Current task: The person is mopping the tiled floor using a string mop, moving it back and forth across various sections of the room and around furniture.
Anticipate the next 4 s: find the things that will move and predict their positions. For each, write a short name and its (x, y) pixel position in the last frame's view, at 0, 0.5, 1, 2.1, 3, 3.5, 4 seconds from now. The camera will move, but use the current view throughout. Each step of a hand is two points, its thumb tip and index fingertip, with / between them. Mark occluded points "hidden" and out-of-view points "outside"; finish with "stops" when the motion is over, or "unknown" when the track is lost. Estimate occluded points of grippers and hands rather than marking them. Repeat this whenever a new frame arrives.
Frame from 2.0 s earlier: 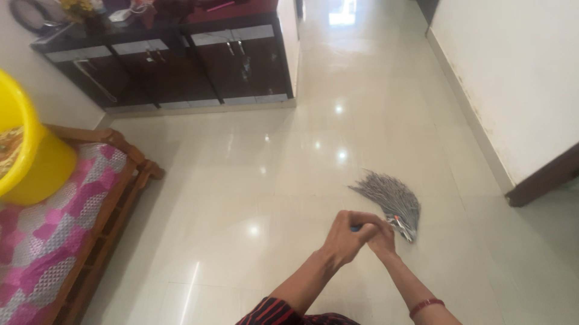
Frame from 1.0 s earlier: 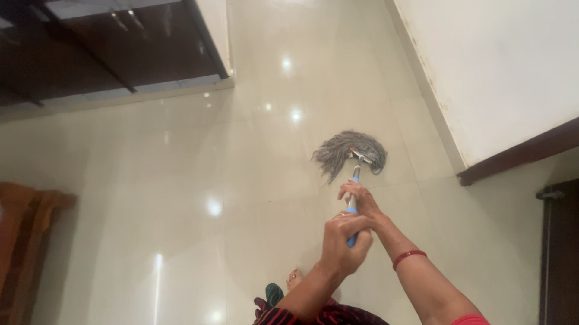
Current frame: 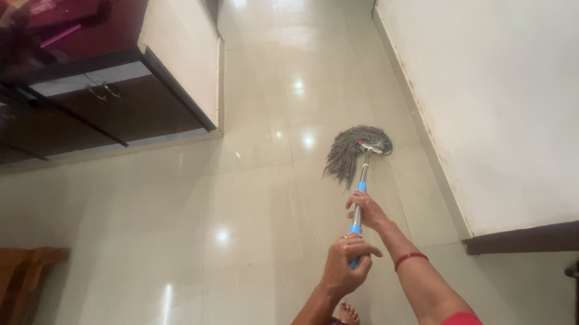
grey string mop with blue-grip metal handle: (365, 157) (339, 191) (304, 136) (305, 100) (313, 82) (322, 80) (328, 67)
left hand: (366, 257)/(377, 255) (305, 245)/(323, 238) (281, 208)/(292, 201) (254, 60)/(268, 58) outside outside (300, 15)/(306, 17)
right hand: (350, 216)/(350, 208) (307, 235)/(309, 230) (300, 188)/(291, 189) (281, 111)/(284, 110) (293, 58)/(298, 58) (303, 77)/(303, 70) (293, 85)/(295, 87)

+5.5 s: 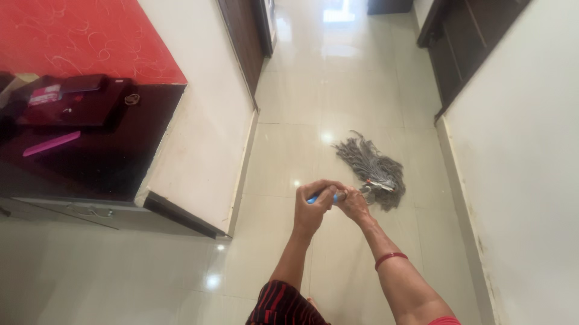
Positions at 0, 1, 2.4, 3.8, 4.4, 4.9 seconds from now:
grey string mop with blue-grip metal handle: (375, 183) outside outside outside outside outside
left hand: (334, 187)/(342, 188) outside outside outside outside outside
right hand: (331, 198)/(334, 191) (367, 323)/outside outside outside outside outside

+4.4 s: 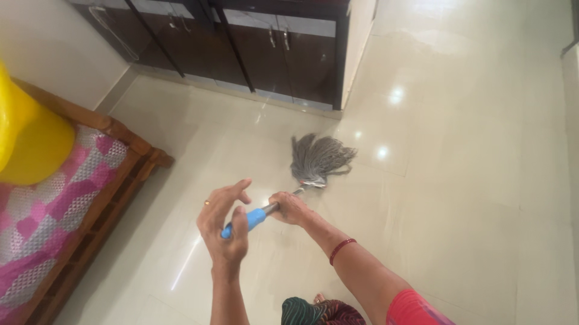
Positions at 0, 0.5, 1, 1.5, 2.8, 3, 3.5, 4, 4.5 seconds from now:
grey string mop with blue-grip metal handle: (310, 178) (432, 210) (568, 314) (482, 275) (337, 237) (411, 239) outside outside (435, 239)
left hand: (240, 211)/(248, 183) (373, 239)/(384, 220) (496, 298)/(519, 295) (402, 291)/(420, 290) outside/(303, 314) outside/(379, 311) outside (534, 278)/(540, 272) (328, 218)/(333, 229)
right hand: (271, 212)/(274, 210) (373, 222)/(378, 221) (462, 273)/(467, 273) (400, 244)/(404, 248) (310, 254)/(310, 253) (370, 257)/(369, 257) (465, 306)/(476, 307) outside/(492, 309) (356, 228)/(364, 220)

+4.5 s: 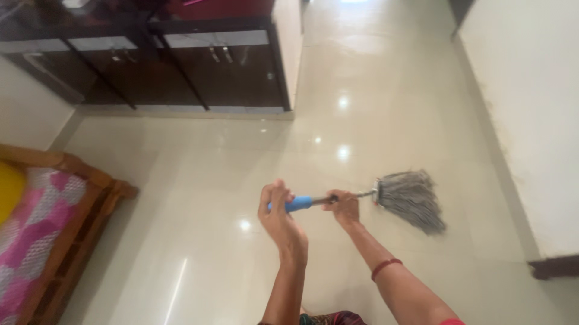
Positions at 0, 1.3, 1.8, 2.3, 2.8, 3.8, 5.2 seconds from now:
grey string mop with blue-grip metal handle: (382, 192) (312, 126) (426, 121) (492, 178) (438, 198) (218, 187) (483, 161)
left hand: (279, 184)/(286, 193) (292, 172)/(297, 156) (358, 169)/(363, 163) (419, 150)/(433, 145) (343, 169)/(355, 174) (134, 235)/(132, 210) (395, 130)/(409, 125)
right hand: (321, 208)/(327, 198) (296, 179)/(297, 175) (371, 174)/(380, 173) (429, 190)/(432, 196) (375, 203)/(379, 207) (220, 229)/(221, 227) (422, 185)/(422, 185)

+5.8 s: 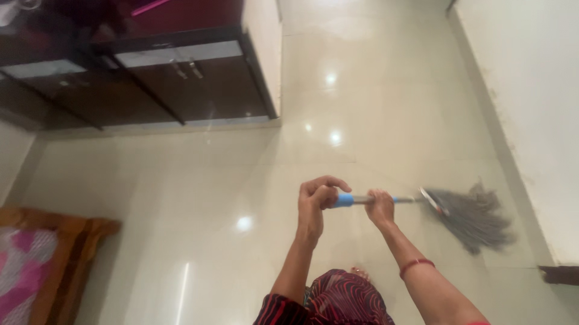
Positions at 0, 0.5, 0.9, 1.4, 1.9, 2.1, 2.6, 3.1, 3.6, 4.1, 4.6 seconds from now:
grey string mop with blue-grip metal handle: (434, 202) (278, 195) (283, 176) (349, 109) (435, 125) (448, 153) (440, 236) (465, 255) (509, 246) (559, 273) outside
left hand: (331, 193)/(345, 192) (195, 245)/(204, 220) (241, 224)/(257, 199) (343, 175)/(348, 164) (381, 175)/(386, 169) (383, 184)/(391, 180) (376, 217)/(395, 210) (440, 271)/(460, 269) (492, 274)/(513, 278) (542, 251)/(562, 260) outside
right hand: (370, 197)/(369, 200) (245, 229)/(248, 222) (269, 212)/(272, 209) (341, 159)/(338, 157) (400, 173)/(399, 171) (404, 190)/(404, 189) (389, 230)/(395, 226) (410, 233)/(410, 223) (432, 236)/(438, 231) (468, 248)/(473, 245) (543, 306)/(552, 314)

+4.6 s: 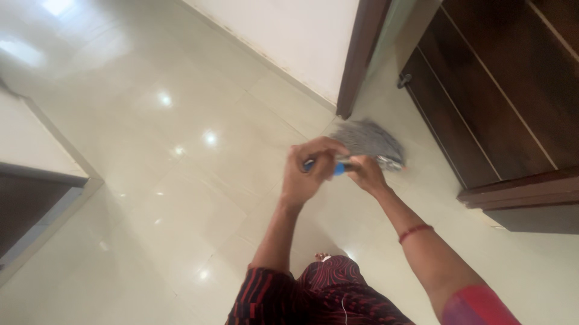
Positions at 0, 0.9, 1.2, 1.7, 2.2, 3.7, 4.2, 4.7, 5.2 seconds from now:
grey string mop with blue-grip metal handle: (371, 154) (322, 193) (221, 230) outside (184, 290) (209, 287) outside outside (122, 311)
left hand: (325, 154)/(344, 153) (242, 264)/(254, 261) outside outside outside outside outside outside outside
right hand: (348, 171)/(355, 171) (299, 207)/(296, 208) (226, 261)/(221, 265) outside (203, 311)/(208, 305) (214, 310)/(205, 289) outside outside outside

